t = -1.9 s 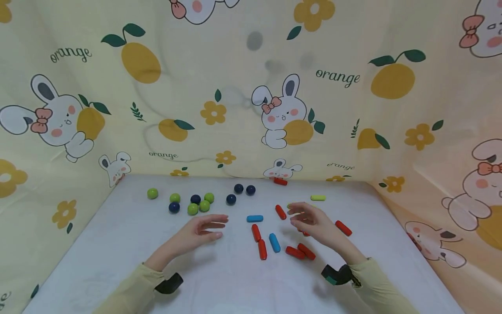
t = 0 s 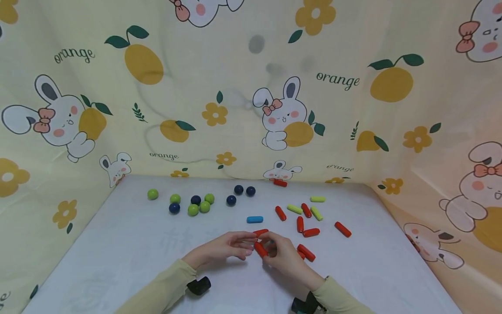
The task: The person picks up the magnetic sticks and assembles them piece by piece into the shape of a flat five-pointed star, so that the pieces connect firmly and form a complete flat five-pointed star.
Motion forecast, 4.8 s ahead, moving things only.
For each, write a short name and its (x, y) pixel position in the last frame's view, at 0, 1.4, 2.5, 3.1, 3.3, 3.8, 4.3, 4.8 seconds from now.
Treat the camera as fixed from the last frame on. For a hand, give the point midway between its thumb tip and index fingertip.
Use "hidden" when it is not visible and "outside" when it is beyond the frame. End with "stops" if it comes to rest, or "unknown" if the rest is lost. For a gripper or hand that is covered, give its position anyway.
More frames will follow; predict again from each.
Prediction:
red magnetic stick: (261, 249) (260, 249) (232, 249) (241, 246) (243, 244) stops
blue magnetic stick: hidden (272, 231) (283, 236) stops
left hand: (259, 243) (259, 246) (232, 248) (242, 244) (244, 243) (244, 241) (221, 213) (198, 200)
right hand: (265, 247) (266, 246) (245, 241) (253, 234) (253, 236) (252, 240) stops

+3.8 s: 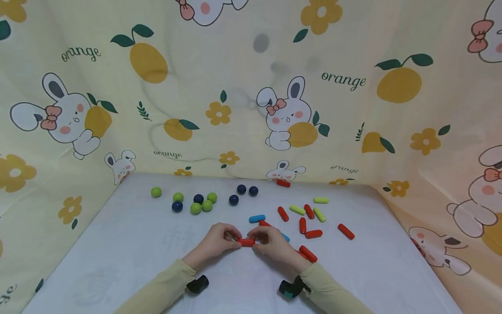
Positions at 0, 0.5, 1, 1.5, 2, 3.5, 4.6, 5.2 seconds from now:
green magnetic ball: (195, 208) (195, 208) (195, 208) (196, 208) (196, 212) (228, 239) stops
left hand: (246, 241) (223, 213) (201, 199) (204, 205) (204, 211) (235, 237) stops
right hand: (254, 240) (255, 240) (255, 240) (255, 240) (255, 240) (254, 240) (254, 240) (281, 227)

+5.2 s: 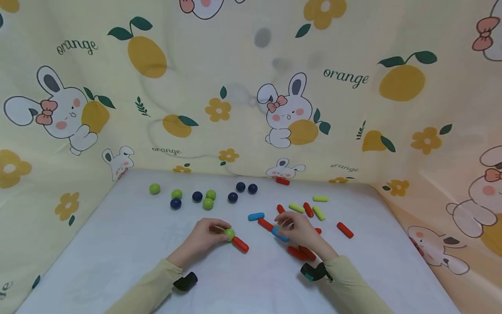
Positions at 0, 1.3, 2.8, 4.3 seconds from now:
blue magnetic stick: (280, 234) (277, 230) (259, 240) (243, 231)
right hand: (280, 226) (277, 230) (257, 233) (243, 230)

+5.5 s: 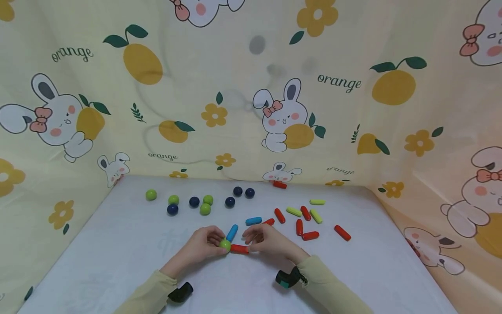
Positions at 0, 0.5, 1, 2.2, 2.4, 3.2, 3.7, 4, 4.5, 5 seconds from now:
blue magnetic stick: (232, 233) (226, 237) (225, 244) (231, 250) (232, 251) (233, 256) stops
green magnetic ball: (225, 246) (226, 252) (231, 258) (245, 256) (246, 257) (250, 257) stops
green magnetic ball: (205, 209) (205, 209) (205, 209) (205, 209) (205, 209) (205, 209) (205, 209) (205, 209) (218, 214) (236, 225)
left hand: (232, 243) (233, 240) (229, 239) (233, 248) (233, 249) (233, 243) (216, 207) (215, 208) (227, 213) (244, 223)
right hand: (249, 242) (247, 243) (249, 239) (254, 250) stops

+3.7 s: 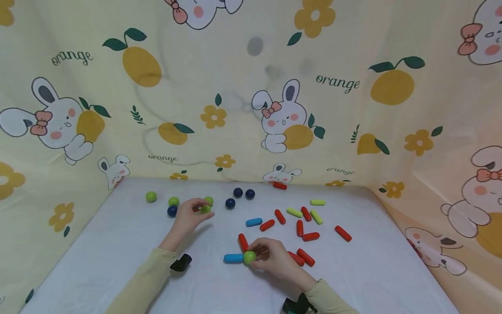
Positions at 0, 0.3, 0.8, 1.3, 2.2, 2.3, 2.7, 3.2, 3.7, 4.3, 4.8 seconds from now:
green magnetic ball: (206, 209) (205, 210) (218, 215) (236, 227) (241, 227) stops
navy magnetic ball: (230, 203) (230, 203) (230, 203) (230, 203) (230, 203) (230, 203) (230, 203) (229, 206) (222, 215) (218, 236) (221, 246)
left hand: (216, 208) (215, 210) (227, 215) (244, 224) (240, 210) (238, 206) (237, 198) (239, 206) (231, 214) (225, 233) (227, 242)

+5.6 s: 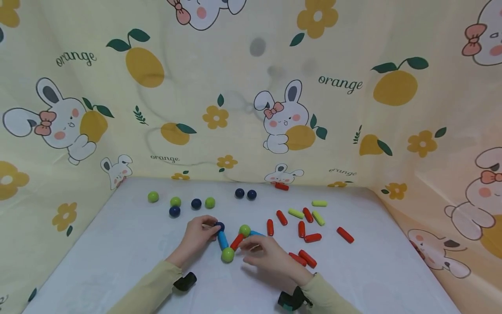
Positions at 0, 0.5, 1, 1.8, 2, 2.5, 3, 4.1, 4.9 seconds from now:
red magnetic stick: (237, 242) (237, 241) (237, 242) (236, 246) (238, 249) (238, 252) (238, 252) (238, 253) (248, 245)
blue magnetic stick: (223, 240) (224, 239) (224, 239) (224, 240) (226, 243) (227, 244) (227, 244) (227, 245) (232, 251)
blue magnetic stick: (256, 234) (255, 234) (256, 235) (264, 221) (258, 216) (244, 218) (239, 223) (239, 223) (218, 225)
green magnetic ball: (227, 255) (227, 253) (227, 254) (224, 257) (224, 258) (223, 260) (224, 260) (224, 262) (244, 261)
green magnetic ball: (245, 230) (245, 231) (246, 231) (247, 237) (249, 240) (251, 244) (251, 244) (250, 244) (252, 232)
navy magnetic ball: (220, 227) (220, 226) (221, 226) (224, 227) (226, 228) (229, 230) (230, 231) (230, 232) (221, 241)
left hand: (224, 224) (229, 228) (229, 228) (231, 230) (233, 231) (236, 233) (236, 234) (239, 227) (227, 226)
right hand: (246, 251) (255, 234) (255, 235) (263, 217) (261, 209) (250, 210) (247, 214) (252, 221) (253, 231)

